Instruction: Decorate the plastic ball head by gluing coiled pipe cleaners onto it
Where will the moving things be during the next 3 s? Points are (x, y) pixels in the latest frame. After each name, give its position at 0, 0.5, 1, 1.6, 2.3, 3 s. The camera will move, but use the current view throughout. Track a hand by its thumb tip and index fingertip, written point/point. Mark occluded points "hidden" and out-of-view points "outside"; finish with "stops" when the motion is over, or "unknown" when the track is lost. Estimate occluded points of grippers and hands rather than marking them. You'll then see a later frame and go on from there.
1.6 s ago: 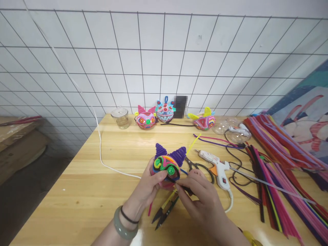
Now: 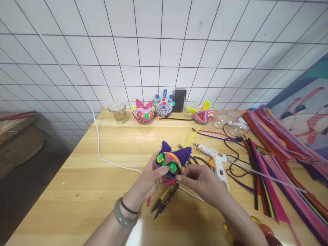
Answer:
colorful ball head with purple ears: (169, 166) (170, 166) (171, 165) (171, 166) (164, 160) (159, 157)
black pipe cleaner: (173, 175) (173, 175) (174, 174) (175, 174) (172, 170) (162, 165)
left hand: (170, 169)/(169, 156) (171, 169)/(174, 159) (167, 164)/(151, 145) (175, 173)/(168, 149) (166, 161)/(160, 145) (155, 154)/(154, 142)
right hand: (174, 178)/(188, 186) (175, 178)/(183, 175) (176, 174)/(176, 163) (176, 174)/(176, 165) (179, 175)/(179, 186) (203, 169)/(201, 174)

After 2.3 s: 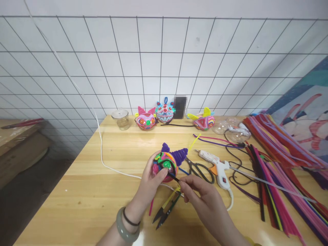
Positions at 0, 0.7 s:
black pipe cleaner: (173, 176) (164, 171)
left hand: (167, 167)/(161, 150) (156, 160)/(155, 148)
right hand: (181, 181)/(180, 192) (204, 175)/(202, 180)

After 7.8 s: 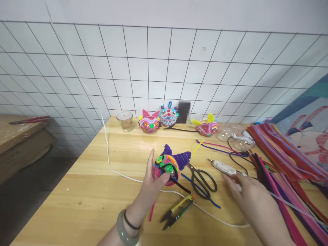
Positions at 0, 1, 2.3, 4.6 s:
colorful ball head with purple ears: (169, 169) (171, 171) (168, 171) (157, 164)
black pipe cleaner: (175, 181) (177, 180) (173, 178) (161, 168)
white hot glue gun: (229, 172) (236, 177) stops
left hand: (168, 170)/(152, 150) (173, 173)/(154, 152) (176, 178)/(156, 153) (159, 163)/(146, 150)
right hand: (222, 178)/(226, 184) (182, 180)/(184, 189) (180, 181)/(178, 189) unknown

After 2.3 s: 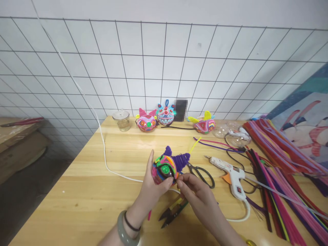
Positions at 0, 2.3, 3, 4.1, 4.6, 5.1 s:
colorful ball head with purple ears: (166, 169) (155, 163) (162, 169) (156, 168) (155, 169) (149, 166)
black pipe cleaner: (171, 177) (159, 167) (168, 178) (163, 181) (162, 182) (155, 175)
left hand: (173, 177)/(153, 152) (156, 162)/(144, 150) (172, 178)/(150, 153) (164, 175)/(142, 152) (161, 174)/(136, 155) (156, 168)/(138, 155)

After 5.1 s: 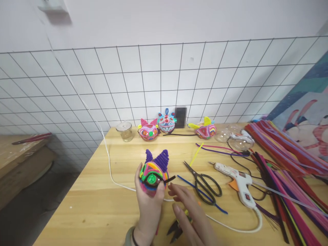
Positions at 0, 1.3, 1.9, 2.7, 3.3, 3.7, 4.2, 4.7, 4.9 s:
colorful ball head with purple ears: (154, 176) (167, 177) (163, 174) (161, 174) (164, 175) (168, 176) (169, 179) (166, 178) (164, 174)
black pipe cleaner: (159, 185) (174, 184) (167, 178) (163, 173) (167, 177) (169, 179) (170, 180) (166, 179) (164, 179)
black scissors: (202, 182) (202, 182) (200, 180) (202, 182) (189, 195) (190, 189) (191, 188) (192, 191) (204, 177)
left hand: (161, 178)/(142, 165) (175, 184)/(164, 168) (167, 176)/(155, 163) (163, 171)/(156, 166) (168, 174)/(162, 166) (170, 178)/(163, 165) (172, 180)/(168, 170) (169, 176)/(164, 168) (168, 176)/(159, 164)
right hand: (175, 208)/(169, 186) (180, 183)/(179, 183) (200, 179)/(198, 178) (207, 191)/(202, 174) (186, 198)/(182, 180) (188, 193)/(185, 177) (189, 190)/(186, 179) (192, 190)/(186, 181) (201, 180)/(199, 172)

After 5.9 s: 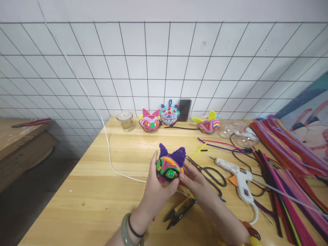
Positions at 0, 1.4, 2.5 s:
colorful ball head with purple ears: (170, 168) (175, 170) (174, 177)
black pipe cleaner: (172, 179) (184, 176) (183, 183)
left hand: (179, 178)/(158, 152) (178, 183)/(173, 160) (170, 181)/(172, 161)
right hand: (180, 172)/(175, 158) (184, 163)/(171, 167) (184, 166)/(171, 163)

